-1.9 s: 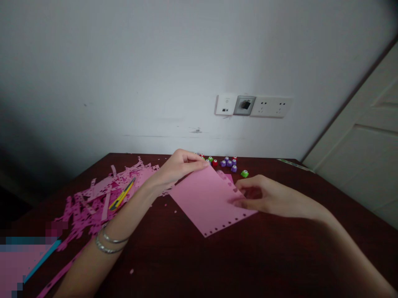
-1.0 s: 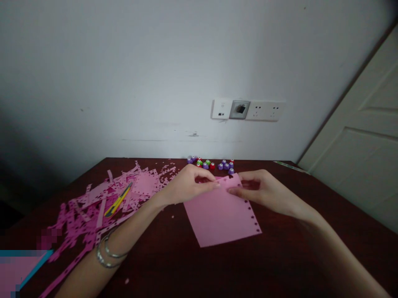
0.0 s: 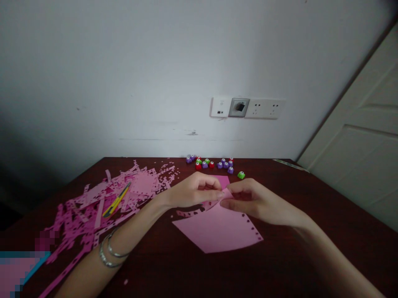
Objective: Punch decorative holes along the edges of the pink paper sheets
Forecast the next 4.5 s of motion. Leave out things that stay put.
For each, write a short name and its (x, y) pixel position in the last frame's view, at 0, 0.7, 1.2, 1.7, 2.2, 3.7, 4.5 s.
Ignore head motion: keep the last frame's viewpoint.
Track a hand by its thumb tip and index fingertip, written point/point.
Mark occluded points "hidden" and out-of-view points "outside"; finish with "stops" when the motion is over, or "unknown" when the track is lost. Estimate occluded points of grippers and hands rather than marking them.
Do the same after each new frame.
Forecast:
light pink paper sheet: (219, 226) (224, 218) (221, 230) (222, 234) (226, 232) (234, 227) (224, 198)
punched pink paper strips: (188, 213) (195, 207) (201, 212) (211, 212) (212, 212) (210, 189) hidden
left hand: (227, 195)/(219, 202) (221, 200)/(215, 203) (226, 201)/(218, 206) (228, 207)/(219, 211) (226, 202)/(222, 206) (213, 191)/(208, 195) (211, 185)/(204, 185)
right hand: (223, 206)/(223, 212) (230, 198)/(226, 201) (225, 207)/(221, 203) (225, 215)/(228, 217) (227, 211)/(226, 213) (231, 210)/(230, 205) (235, 189)/(228, 174)

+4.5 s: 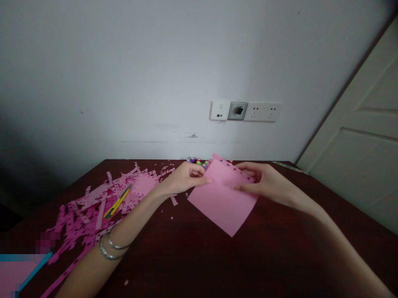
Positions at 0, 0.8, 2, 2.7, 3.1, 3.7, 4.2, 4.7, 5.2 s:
light pink paper sheet: (225, 196) (228, 231) (238, 243) (229, 232) (234, 244) (230, 242) (231, 204) (219, 217) (225, 216)
punched pink paper strips: hidden hidden (214, 210) (209, 206) (210, 232) (209, 232) (203, 191) stops
left hand: (212, 184)/(205, 184) (227, 194)/(222, 201) (225, 196)/(219, 203) (224, 200)/(220, 203) (225, 201)/(220, 204) (224, 199)/(218, 203) (216, 179)/(217, 188) (220, 192)/(216, 196) (218, 188)/(214, 193)
right hand: (235, 187)/(228, 173) (224, 198)/(224, 204) (225, 205)/(226, 216) (223, 205)/(229, 216) (223, 204)/(232, 218) (224, 204)/(235, 219) (234, 175)/(231, 184) (229, 202)/(225, 200) (225, 204)/(229, 207)

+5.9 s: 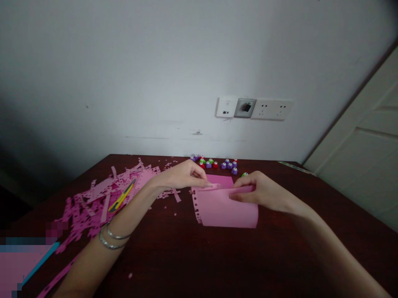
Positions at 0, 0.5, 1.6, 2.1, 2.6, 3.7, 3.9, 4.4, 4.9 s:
light pink paper sheet: (227, 207) (230, 207) (251, 199) (232, 193) (223, 190) (225, 188) (224, 185) (226, 192) (226, 196)
stack of dark pink paper: (220, 180) (220, 180) (220, 180) (220, 180) (220, 180) (211, 199) (210, 199) (237, 211) (237, 216)
punched pink paper strips: (197, 195) (196, 193) (151, 159) hidden hidden hidden hidden hidden hidden
left hand: (211, 187)/(207, 190) (208, 184)/(202, 189) (154, 164)/(145, 168) unknown
right hand: (232, 194)/(236, 202) (233, 191)/(232, 195) (253, 178)/(250, 180) (236, 179)/(233, 180) (225, 180)/(226, 181) (229, 178)/(234, 167) (233, 183)/(231, 178) (234, 195)/(233, 188) (237, 202)/(234, 192)

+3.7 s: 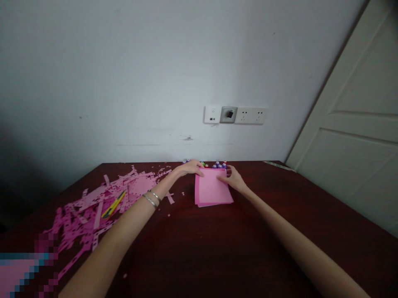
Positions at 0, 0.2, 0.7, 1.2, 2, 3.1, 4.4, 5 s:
light pink paper sheet: (215, 186) (213, 182) (215, 189) (215, 193) (215, 212) stops
stack of dark pink paper: (198, 190) (195, 184) (214, 189) (215, 194) (215, 213) (213, 209) (214, 210) (214, 214)
green craft hole punch: (234, 175) (234, 175) (234, 175) (234, 175) (234, 175) (212, 172) stops
left hand: (204, 177)/(204, 174) (204, 172)/(204, 169) (207, 186)/(206, 184) (204, 195)/(205, 191) unknown
right hand: (218, 178)/(223, 167) (221, 180)/(219, 176) (222, 191)/(221, 185) (225, 197)/(223, 189) (229, 212)/(225, 203) (213, 174)/(213, 171) (235, 216)/(229, 199) (232, 218)/(230, 206)

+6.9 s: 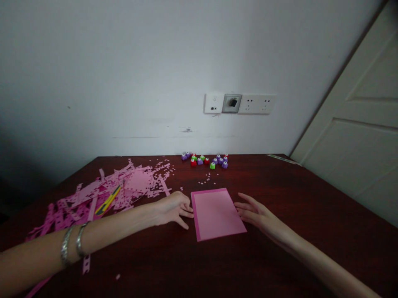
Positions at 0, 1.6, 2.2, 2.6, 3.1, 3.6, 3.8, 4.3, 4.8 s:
light pink paper sheet: (218, 214) (215, 180) (218, 183) (218, 184) (219, 185) (217, 189) (216, 204) (216, 206) (217, 208)
stack of dark pink paper: (216, 214) (213, 179) (216, 182) (217, 183) (218, 184) (216, 188) (216, 203) (216, 205) (216, 207)
left hand: (189, 209)/(190, 203) (208, 175)/(208, 170) (210, 185)/(209, 183) (204, 189)/(206, 188) (203, 189)/(207, 185) (202, 194)/(204, 181) (203, 206)/(203, 180) (202, 211)/(202, 199) (202, 213)/(202, 198)
right hand: (238, 208)/(238, 193) (225, 177)/(231, 175) (227, 186)/(227, 178) (227, 189)/(226, 180) (229, 192)/(227, 182) (230, 198)/(229, 187) (230, 209)/(225, 188) (232, 211)/(224, 194) (233, 214)/(228, 204)

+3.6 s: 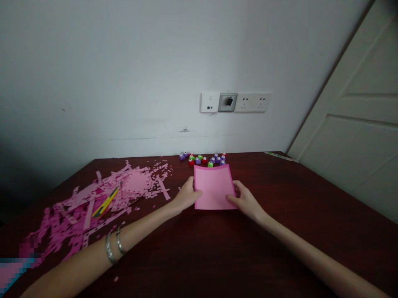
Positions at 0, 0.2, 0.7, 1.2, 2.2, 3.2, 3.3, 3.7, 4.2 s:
light pink paper sheet: (215, 188) (214, 202) (214, 204) (215, 206) stops
stack of dark pink paper: (214, 187) (214, 201) (214, 204) (214, 206) stops
green craft hole punch: (210, 164) (210, 164) (210, 164) (210, 164) (210, 164) (210, 165) (209, 166) (205, 176) (203, 180)
left hand: (200, 193)/(201, 181) (201, 205)/(200, 179) (200, 210)/(200, 198) (200, 212)/(200, 197) (203, 184)/(203, 183) (209, 167)/(209, 166) (208, 168)/(208, 167) (204, 180)/(203, 177) (203, 183)/(202, 180)
right hand: (228, 196)/(226, 185) (228, 207)/(223, 186) (230, 209)/(222, 193) (231, 212)/(226, 202) (224, 172)/(223, 174) (212, 167)/(211, 167) (212, 168)/(211, 168) (208, 178)/(209, 178) (207, 181)/(208, 181)

